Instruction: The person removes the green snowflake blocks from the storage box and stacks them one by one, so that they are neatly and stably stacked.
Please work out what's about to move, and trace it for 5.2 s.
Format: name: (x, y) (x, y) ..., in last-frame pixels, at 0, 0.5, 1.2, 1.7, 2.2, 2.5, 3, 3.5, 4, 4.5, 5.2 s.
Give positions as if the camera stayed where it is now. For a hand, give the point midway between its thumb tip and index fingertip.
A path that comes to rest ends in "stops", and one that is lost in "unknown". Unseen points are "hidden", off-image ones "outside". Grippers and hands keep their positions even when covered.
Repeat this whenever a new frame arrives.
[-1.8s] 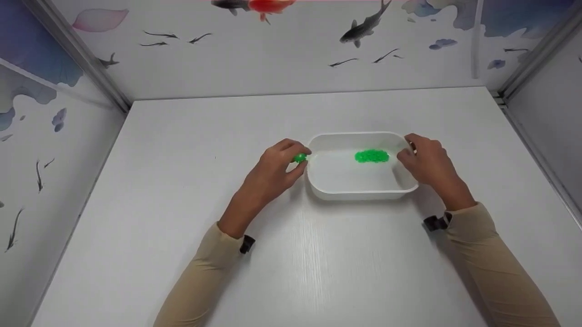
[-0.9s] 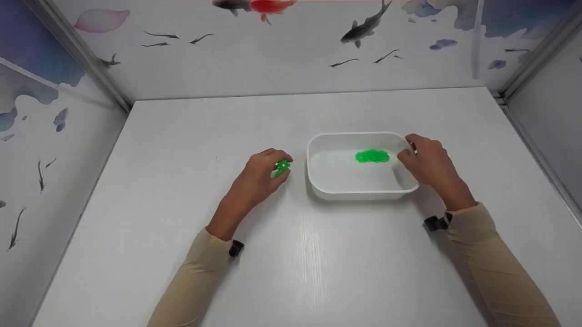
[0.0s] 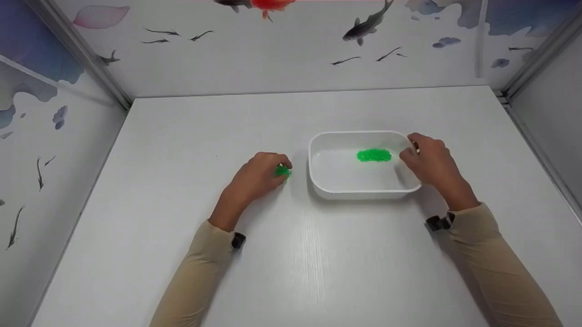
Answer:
left hand: (293, 174) (293, 175) (292, 175) (293, 175) (295, 165) (302, 152) (324, 151) (356, 159) (368, 162) stops

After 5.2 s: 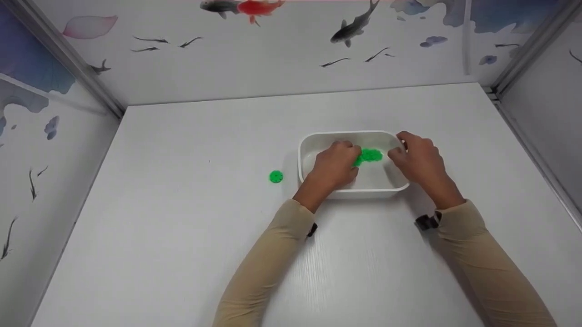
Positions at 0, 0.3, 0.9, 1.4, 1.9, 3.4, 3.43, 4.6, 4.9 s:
green snowflake block: (358, 161) (359, 161) (355, 166) (355, 165) (352, 168) (345, 160) (343, 160) (296, 160) (284, 160)
left hand: (361, 163) (363, 161) (357, 168) (358, 165) (353, 172) (353, 163) (352, 162) (305, 162) (294, 162)

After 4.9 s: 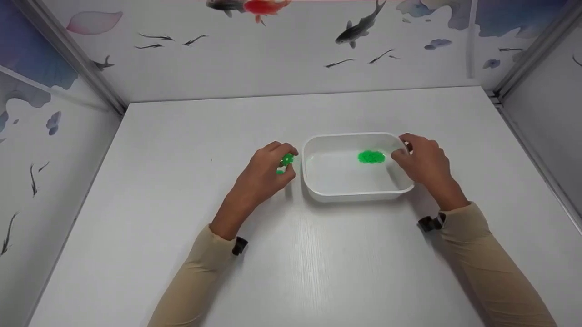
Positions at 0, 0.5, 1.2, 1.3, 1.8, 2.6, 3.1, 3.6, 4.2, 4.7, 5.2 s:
green snowflake block: (287, 160) (280, 165) (279, 172) stops
left hand: (298, 163) (292, 167) (290, 174) (290, 175) (290, 176) (289, 179) (289, 178) (288, 178) (289, 178) (290, 167) (298, 150)

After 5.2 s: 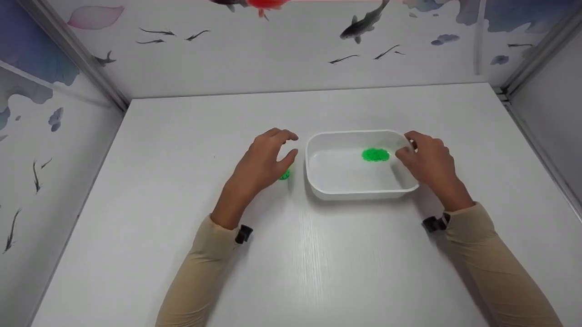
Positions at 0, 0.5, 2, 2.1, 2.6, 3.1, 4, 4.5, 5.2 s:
green snowflake block: (368, 155) (368, 155) (368, 155) (368, 155) (377, 159) (374, 160) (362, 156) (343, 149) (307, 150)
left hand: (301, 148) (327, 137) (380, 160) (381, 161) (381, 161) (378, 162) (372, 157) (353, 155) (317, 154)

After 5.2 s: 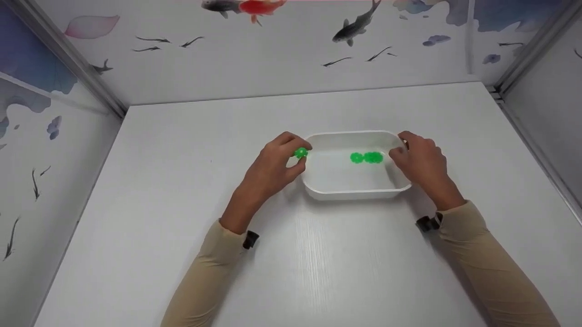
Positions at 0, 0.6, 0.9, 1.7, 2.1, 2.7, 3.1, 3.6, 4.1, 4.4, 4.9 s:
green snowflake block: (301, 153) (280, 163) (278, 170) stops
left hand: (312, 156) (291, 166) (290, 173) (289, 177) (290, 178) (290, 170) (286, 149) (307, 145) (340, 152) (355, 159) (364, 161)

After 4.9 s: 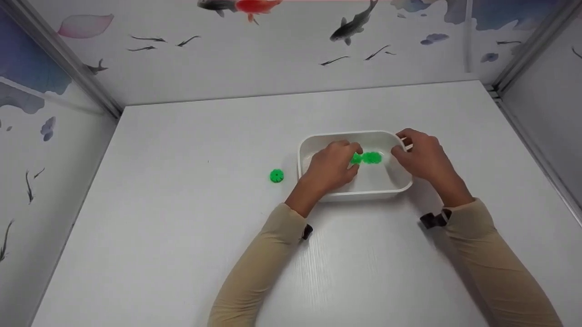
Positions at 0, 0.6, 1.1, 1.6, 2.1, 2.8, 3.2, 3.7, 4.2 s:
green snowflake block: (356, 159) (358, 161) (357, 164) (358, 164) (355, 162) (331, 161) (313, 162) (293, 164) (275, 169)
left hand: (362, 161) (363, 163) (361, 164) (363, 164) (362, 163) (340, 163) (322, 164) (305, 166) (286, 171)

